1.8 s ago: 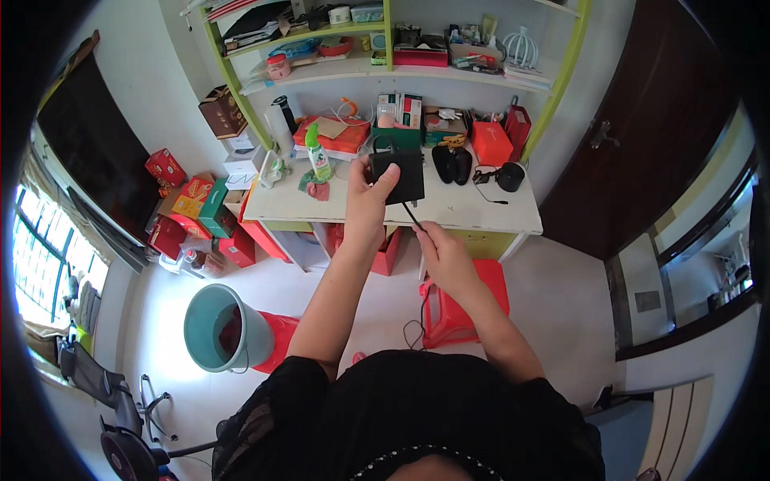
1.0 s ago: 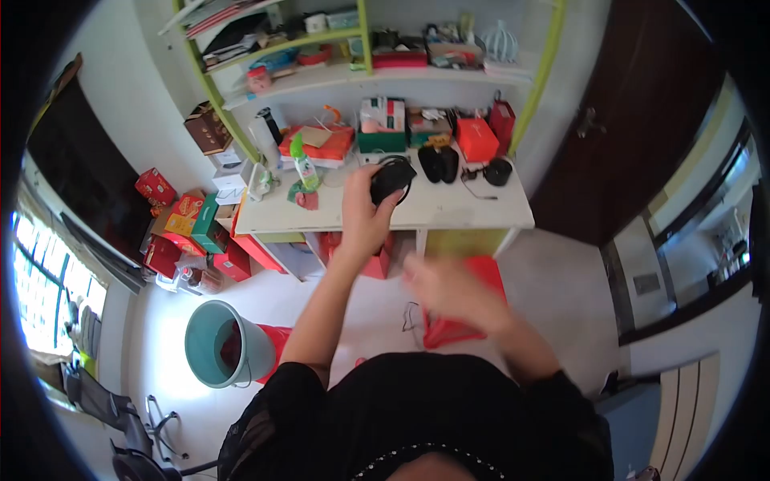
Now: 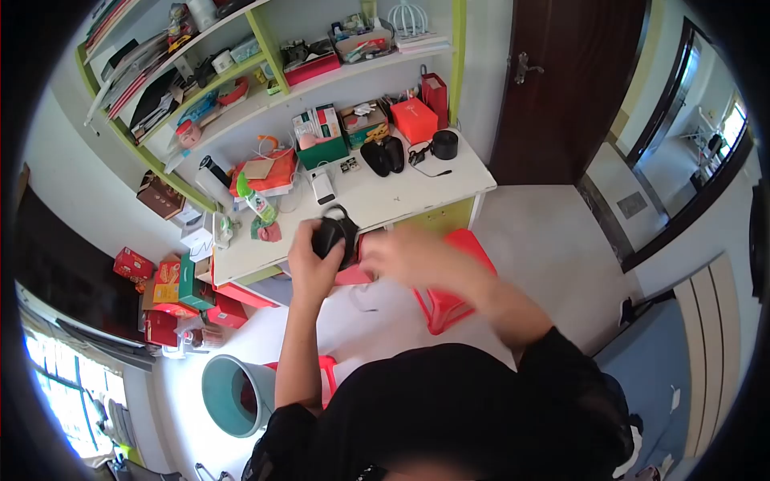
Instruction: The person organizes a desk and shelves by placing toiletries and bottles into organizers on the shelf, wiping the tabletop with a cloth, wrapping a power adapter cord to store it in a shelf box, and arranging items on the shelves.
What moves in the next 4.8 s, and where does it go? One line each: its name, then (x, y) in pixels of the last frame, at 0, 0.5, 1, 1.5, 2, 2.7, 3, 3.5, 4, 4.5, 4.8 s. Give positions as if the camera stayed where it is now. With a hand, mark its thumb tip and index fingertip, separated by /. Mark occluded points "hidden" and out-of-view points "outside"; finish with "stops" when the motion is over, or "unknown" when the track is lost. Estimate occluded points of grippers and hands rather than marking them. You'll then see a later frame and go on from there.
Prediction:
black power adapter with cord: (336, 238) (332, 235) (341, 232) (338, 248) (343, 264) (313, 246) (291, 237) (244, 240) (270, 173) (306, 23) (302, 23)
left hand: (339, 243)/(324, 227) (316, 234)/(317, 228) (318, 231)/(322, 224) (313, 240)/(320, 231) (326, 261)/(331, 246) (296, 247)/(305, 235) (268, 243)/(271, 233) (239, 238)/(245, 231) (255, 200)/(259, 192) (293, 231)/(293, 230) (285, 206)/(286, 202)
right hand: (371, 268)/(374, 265) (365, 283)/(369, 282) (363, 273)/(365, 276) (363, 235)/(356, 236) (347, 216)/(344, 223) (313, 263)/(318, 233) (298, 248)/(300, 223) (256, 258)/(272, 223) (279, 175)/(281, 168) (307, 24)/(323, 17) (308, 21)/(318, 19)

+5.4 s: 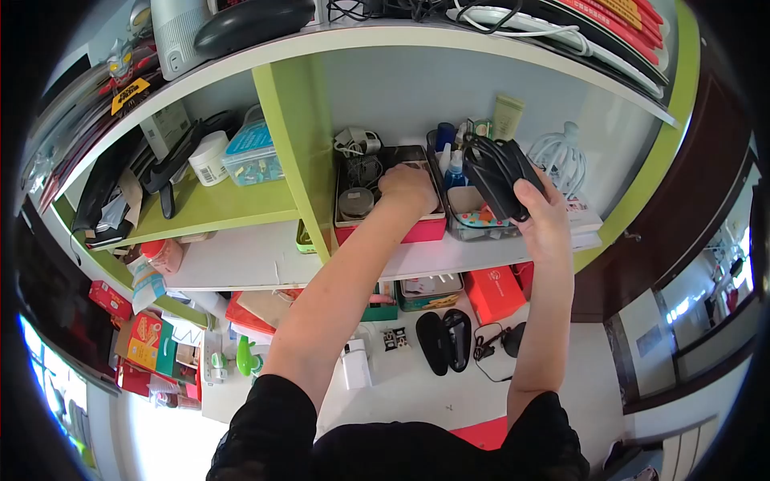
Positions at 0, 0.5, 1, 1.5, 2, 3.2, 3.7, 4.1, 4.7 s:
black power adapter with cord: (502, 176) (479, 163) (446, 141) (386, 161) (388, 158) (403, 158) stops
slim black remote control: hidden hidden (330, 345) (283, 354) (280, 350) (356, 343) (478, 194) (544, 119) (515, 126)
left hand: (424, 197)/(415, 184) (386, 172)/(388, 155) (291, 376)/(297, 363) (256, 385)/(251, 367) (252, 384)/(250, 366) (316, 372)/(316, 350) (316, 397)/(317, 386) (319, 402)/(321, 393) (322, 404)/(324, 396)
right hand: (518, 182)/(513, 161) (487, 165)/(490, 149) (434, 158)/(459, 128) (384, 176)/(405, 149) (384, 167)/(409, 149) (385, 324)/(377, 307) (518, 203)/(521, 186) (563, 111)/(563, 96) (527, 111)/(522, 102)

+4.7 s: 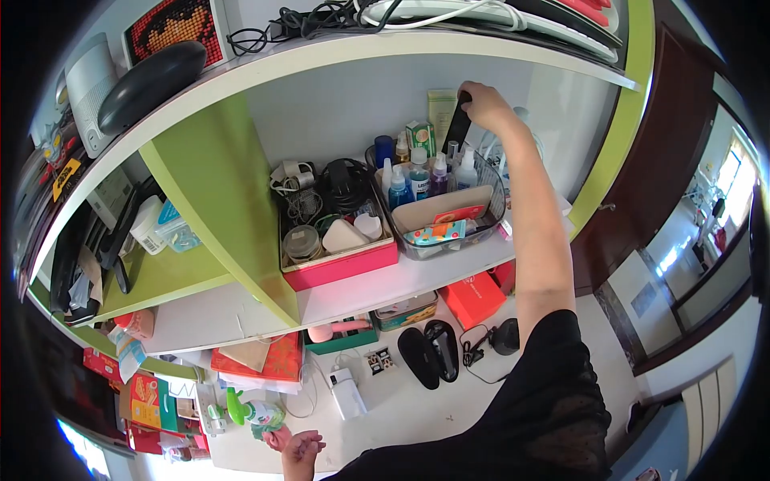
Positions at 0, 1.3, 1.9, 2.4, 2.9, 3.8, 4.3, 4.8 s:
slim black remote control: (458, 124) (370, 115) (369, 143) (364, 145) (358, 146) stops
right hand: (468, 105)/(462, 96) (388, 88)/(369, 81) (378, 122)/(361, 123) (325, 184)/(323, 171) (308, 255)/(288, 231) (317, 228)/(323, 205) (347, 242)/(349, 213) (356, 223)/(347, 201)

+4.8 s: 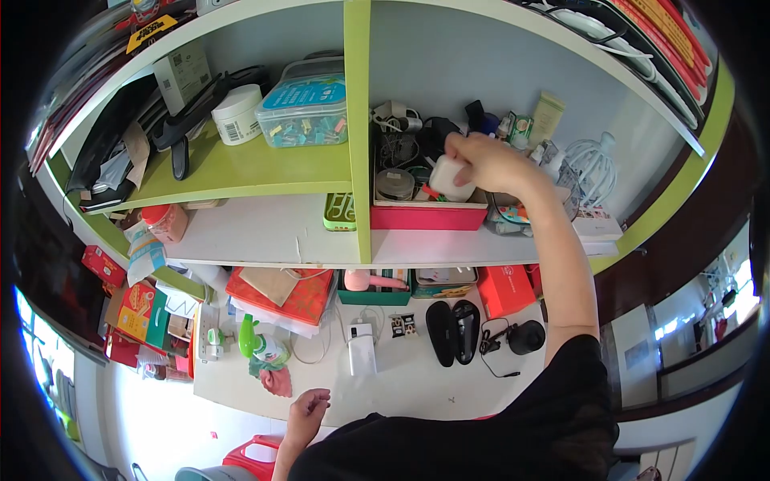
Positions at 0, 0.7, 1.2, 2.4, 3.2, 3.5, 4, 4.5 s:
black power adapter with cord: (438, 135) (436, 136) (450, 112) (419, 178) stops
white rounded case: (452, 178) (442, 191) (442, 191) hidden hidden hidden hidden hidden
pink jar with red lid: (165, 222) (165, 222) (165, 222) (165, 222) (254, 224) (276, 209) (273, 200) (278, 188)
clear plastic packet with blue and orange stripes: (144, 255) (144, 255) (144, 255) (144, 255) (144, 255) (140, 248) (236, 247) (233, 231)
left hand: (324, 403)/(326, 394) (317, 411)/(318, 401) (305, 417)/(305, 407) (262, 448)/(262, 440) (156, 373)/(157, 363) (132, 260)/(138, 258) (240, 260)/(255, 254) (239, 231)/(274, 246)
right hand: (462, 180)/(458, 157) (430, 162)/(444, 122) (447, 124)/(458, 100) (236, 306)/(220, 291) (240, 234)/(240, 206) (263, 226)/(264, 187) (260, 220)/(269, 178) (280, 198)/(272, 160)

